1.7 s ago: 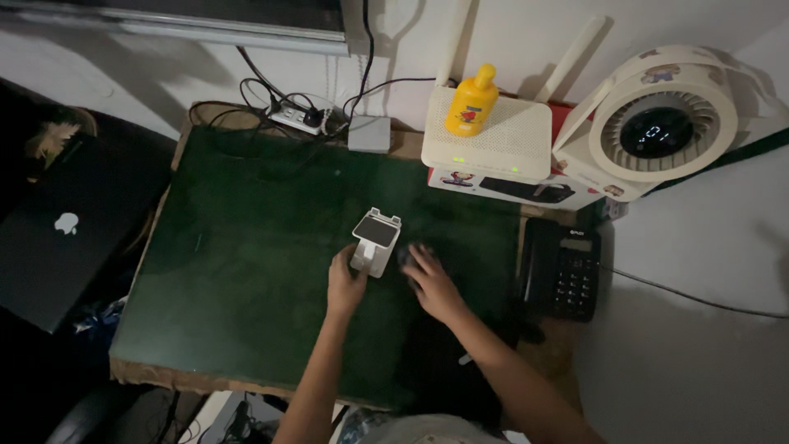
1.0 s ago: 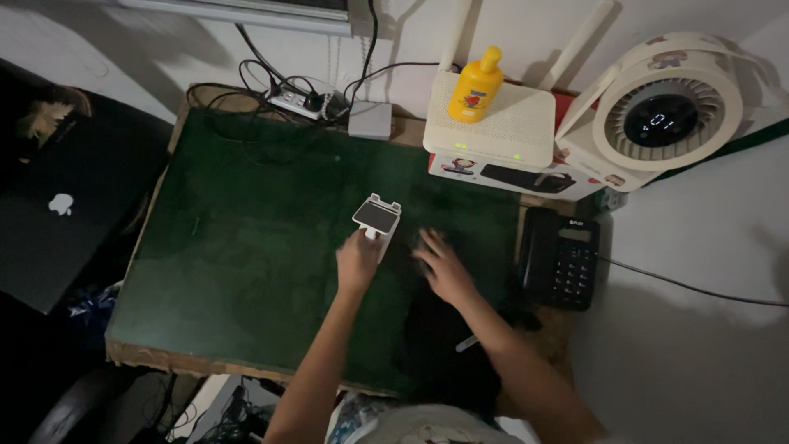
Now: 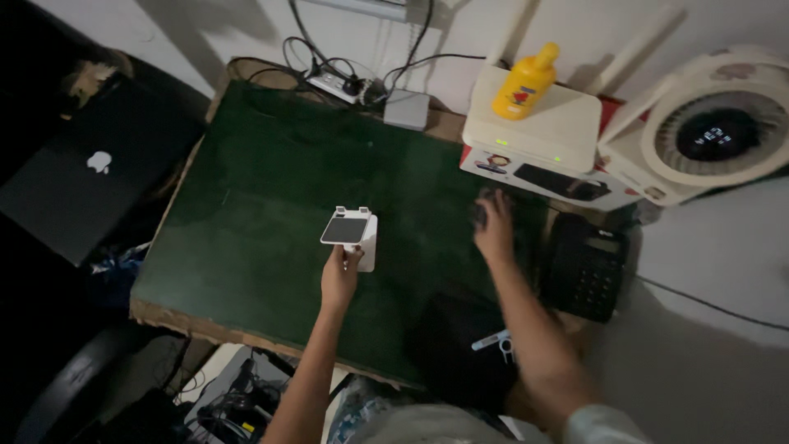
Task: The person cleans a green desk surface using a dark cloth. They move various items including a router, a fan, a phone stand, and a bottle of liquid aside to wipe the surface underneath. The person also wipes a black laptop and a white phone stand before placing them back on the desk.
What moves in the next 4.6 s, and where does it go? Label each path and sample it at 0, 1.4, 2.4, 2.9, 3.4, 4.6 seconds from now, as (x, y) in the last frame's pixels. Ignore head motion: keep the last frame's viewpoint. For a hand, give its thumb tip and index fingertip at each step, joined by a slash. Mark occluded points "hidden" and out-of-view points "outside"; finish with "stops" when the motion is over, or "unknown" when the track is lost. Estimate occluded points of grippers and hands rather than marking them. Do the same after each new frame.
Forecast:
white phone stand: (351, 236) (370, 215) (398, 226) stops
dark cleaning cloth: (486, 210) (422, 255) (507, 285) (493, 306) (428, 347) (432, 382)
black mouse pad: (459, 348) (459, 348) (483, 352) (402, 327) (313, 315) (305, 312)
light blue pen-like stick: (489, 340) (489, 340) (489, 340) (410, 322) (300, 294) (291, 260)
ring-shaped keycap puller: (507, 350) (507, 350) (507, 350) (440, 324) (343, 314) (346, 319)
left hand: (360, 252)/(352, 246) (372, 231)/(370, 220) (456, 314)/(450, 297) (358, 322)/(348, 313) (251, 313)/(244, 311) (336, 354)/(325, 323)
right hand: (478, 218)/(478, 201) (424, 275)/(410, 265) (509, 271)/(504, 247) (497, 294)/(489, 271) (435, 318)/(433, 306) (440, 342)/(439, 326)

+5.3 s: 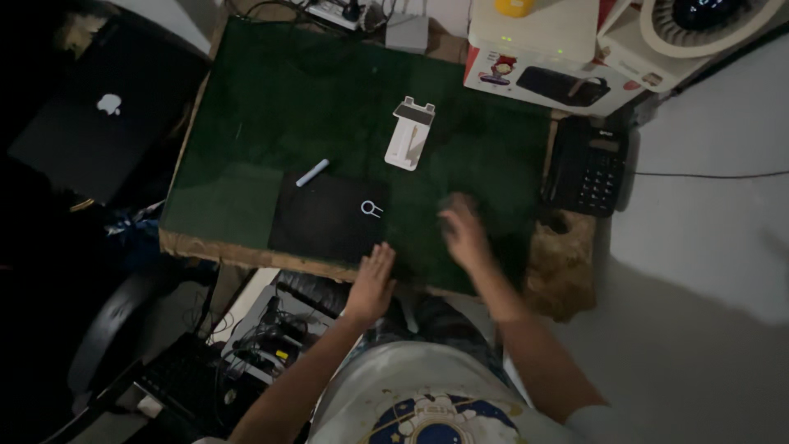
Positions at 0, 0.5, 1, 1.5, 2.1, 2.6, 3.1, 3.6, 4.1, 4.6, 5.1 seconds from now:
dark cleaning cloth: (454, 213) (488, 247) (421, 274) (424, 235) (401, 231) stops
black mouse pad: (329, 218) (329, 218) (329, 218) (329, 218) (329, 218) (350, 220) (331, 236) (204, 246) (130, 324) (112, 291) (227, 322)
ring-shaped keycap puller: (371, 208) (371, 208) (371, 208) (371, 208) (349, 233) (379, 206) (326, 220) (260, 236) stops
left hand: (392, 279)/(389, 251) (353, 269)/(341, 249) (376, 308)/(378, 313) (351, 296)/(346, 284) (327, 290)/(324, 266) (306, 217)/(279, 208) (298, 229)/(283, 226) (192, 326)/(196, 307) (187, 379)/(199, 355) (181, 369)/(199, 329) (166, 369)/(199, 321)
right hand: (448, 232)/(443, 216) (491, 266)/(476, 250) (439, 293)/(421, 285) (419, 252)/(414, 233) (357, 236)/(348, 225) (387, 201)/(384, 196) (321, 208)/(324, 203) (180, 230)/(196, 222) (126, 336)/(110, 343) (150, 286)/(161, 283) (196, 303)/(191, 306)

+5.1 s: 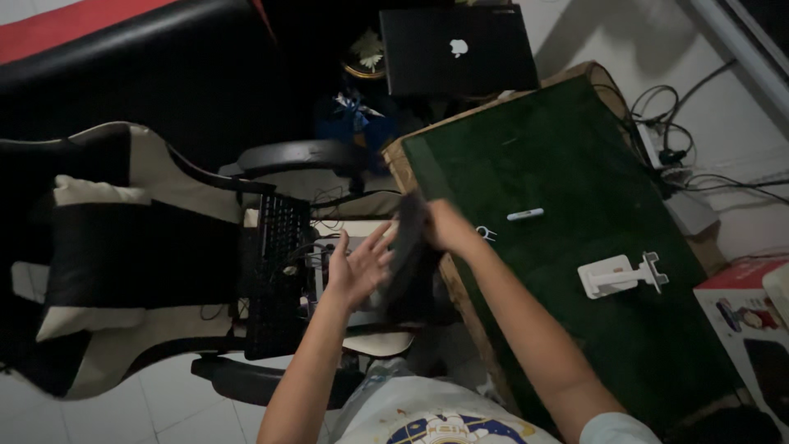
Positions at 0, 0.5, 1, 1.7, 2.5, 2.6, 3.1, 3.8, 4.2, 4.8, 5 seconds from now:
dark cleaning cloth: (568, 348) (568, 348) (568, 348) (568, 348) (568, 348) (568, 348) (568, 348) (559, 342) (522, 230) (538, 261) (546, 202)
black mouse pad: (408, 253) (458, 130) (437, 209) (392, 228) (366, 271) (355, 274) (345, 268) stops
light blue pen-like stick: (525, 215) (525, 215) (525, 215) (525, 215) (525, 215) (525, 215) (525, 215) (515, 219) (429, 213) (411, 234) (404, 238)
ring-shaped keycap puller: (486, 233) (486, 233) (486, 233) (486, 233) (483, 250) (487, 251) (484, 254) hidden hidden hidden hidden
left hand: (345, 230)/(389, 228) (364, 203)/(413, 200) (395, 195)/(426, 192) (372, 202)/(408, 194) (344, 258)/(354, 265) (341, 266)/(342, 273) (466, 253)/(466, 238) (513, 223)/(508, 210) (436, 221)/(431, 226) (415, 238)/(414, 247) (407, 241)/(406, 250)
right hand: (414, 222)/(407, 219) (436, 205)/(426, 194) (403, 273)/(394, 233) (414, 276)/(397, 243) (481, 255)/(489, 242) (482, 259)/(492, 247) (484, 262)/(492, 245) (533, 340)/(556, 324) (497, 238)/(515, 218) (513, 272)/(528, 245) (523, 207)/(542, 187)

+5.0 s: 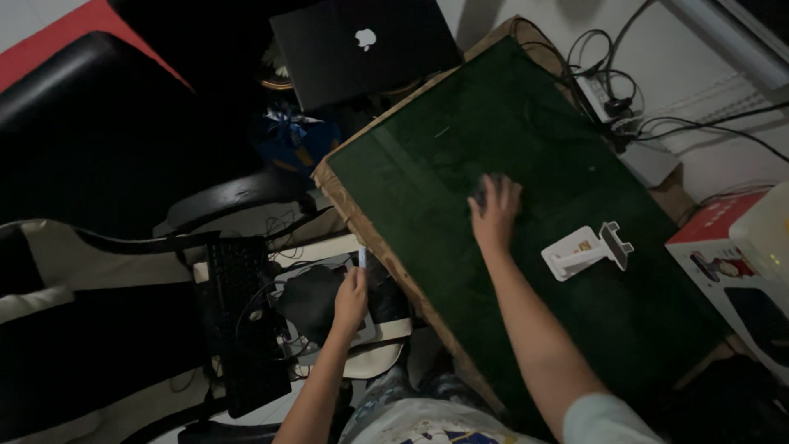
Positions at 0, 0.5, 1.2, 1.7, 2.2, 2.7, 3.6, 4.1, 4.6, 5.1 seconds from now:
dark cleaning cloth: (491, 195) (436, 270) (374, 210) (424, 314) (490, 422) (538, 406) (546, 367) (597, 419) (470, 360) (568, 369)
light blue pen-like stick: (362, 260) (366, 254) (360, 258) (367, 291) (430, 331) (431, 343) (442, 338) (446, 333) (434, 334) (478, 346)
left hand: (362, 268)/(365, 276) (366, 262)/(369, 274) (362, 268)/(367, 276) (366, 297)/(372, 308) (424, 331)/(426, 339) (424, 343)/(428, 345) (433, 333)/(431, 346) (434, 328)/(436, 335) (423, 328)/(425, 343) (463, 339)/(464, 339)
right hand: (471, 203)/(485, 179) (438, 292)/(423, 264) (378, 229)/(362, 207) (432, 335)/(416, 314) (489, 436)/(481, 405) (510, 396)/(544, 374) (525, 357)/(549, 336) (574, 406)/(608, 395) (463, 363)/(466, 330) (540, 363)/(558, 348)

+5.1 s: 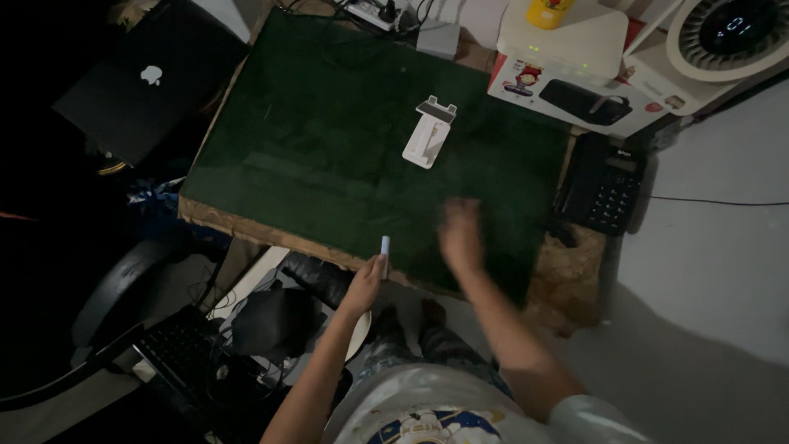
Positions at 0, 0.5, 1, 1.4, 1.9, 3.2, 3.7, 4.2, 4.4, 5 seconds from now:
white phone stand: (429, 132) (429, 132) (429, 132) (429, 132) (429, 132) (429, 132) (429, 132) (416, 134) (424, 133) (505, 219)
dark cleaning cloth: (456, 218) (505, 185) (439, 174) (370, 262) (344, 156) (258, 233) (344, 258) (364, 264) (360, 264) (430, 246)
light blue pen-like stick: (385, 249) (369, 243) (371, 233) (344, 239) (317, 256) (287, 283) (320, 249) (336, 258) (333, 256) (415, 221)
left hand: (379, 256)/(385, 258) (368, 248)/(376, 260) (370, 238)/(378, 255) (343, 246)/(357, 255) (318, 268)/(327, 267) (286, 289)/(304, 299) (320, 258)/(338, 253) (334, 263)/(352, 266) (329, 262)/(348, 259) (410, 228)/(418, 238)
right hand: (447, 233)/(453, 214) (495, 194)/(509, 166) (432, 190)/(434, 158) (378, 275)/(354, 253) (337, 171)/(333, 140) (269, 237)/(244, 235) (345, 229)/(345, 222) (437, 111)/(393, 100) (448, 132)/(419, 101) (505, 208)/(544, 200)

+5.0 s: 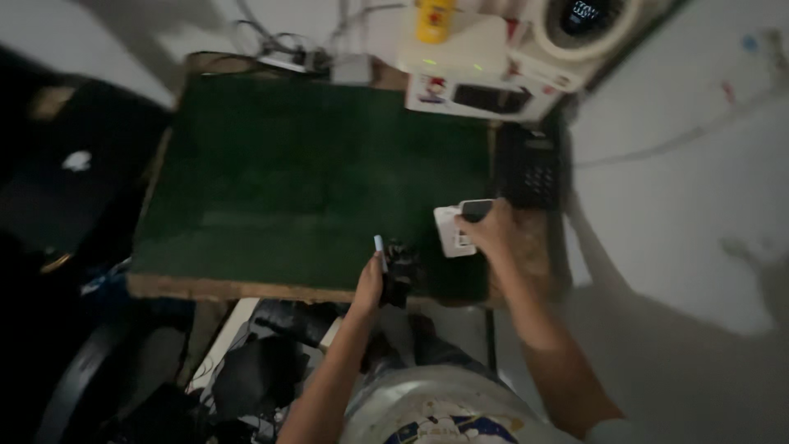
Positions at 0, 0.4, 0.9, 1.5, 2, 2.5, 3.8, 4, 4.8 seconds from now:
white phone stand: (461, 227) (451, 224) (448, 223) (453, 222) (435, 231) (442, 224) (523, 253) (525, 253) (525, 261)
dark cleaning cloth: (398, 269) (400, 279) (404, 276) (400, 286) (431, 273) (432, 274) (456, 274) (448, 270) (407, 272)
light blue pen-like stick: (378, 248) (379, 258) (382, 258) (382, 262) (414, 230) (421, 228) (446, 235) (436, 230) (374, 259)
left hand: (374, 256)/(386, 264) (377, 262)/(387, 269) (377, 264)/(389, 270) (379, 264)/(388, 271) (424, 240)/(416, 241) (430, 244)/(435, 241) (458, 247)/(457, 243) (450, 243)/(452, 241) (382, 265)/(376, 256)
right hand: (455, 218)/(489, 202) (438, 219)/(476, 207) (435, 227)/(476, 212) (439, 226)/(484, 208) (432, 241)/(467, 222) (437, 214)/(477, 197) (513, 239)/(554, 238) (514, 246)/(554, 240) (414, 283)/(404, 260)

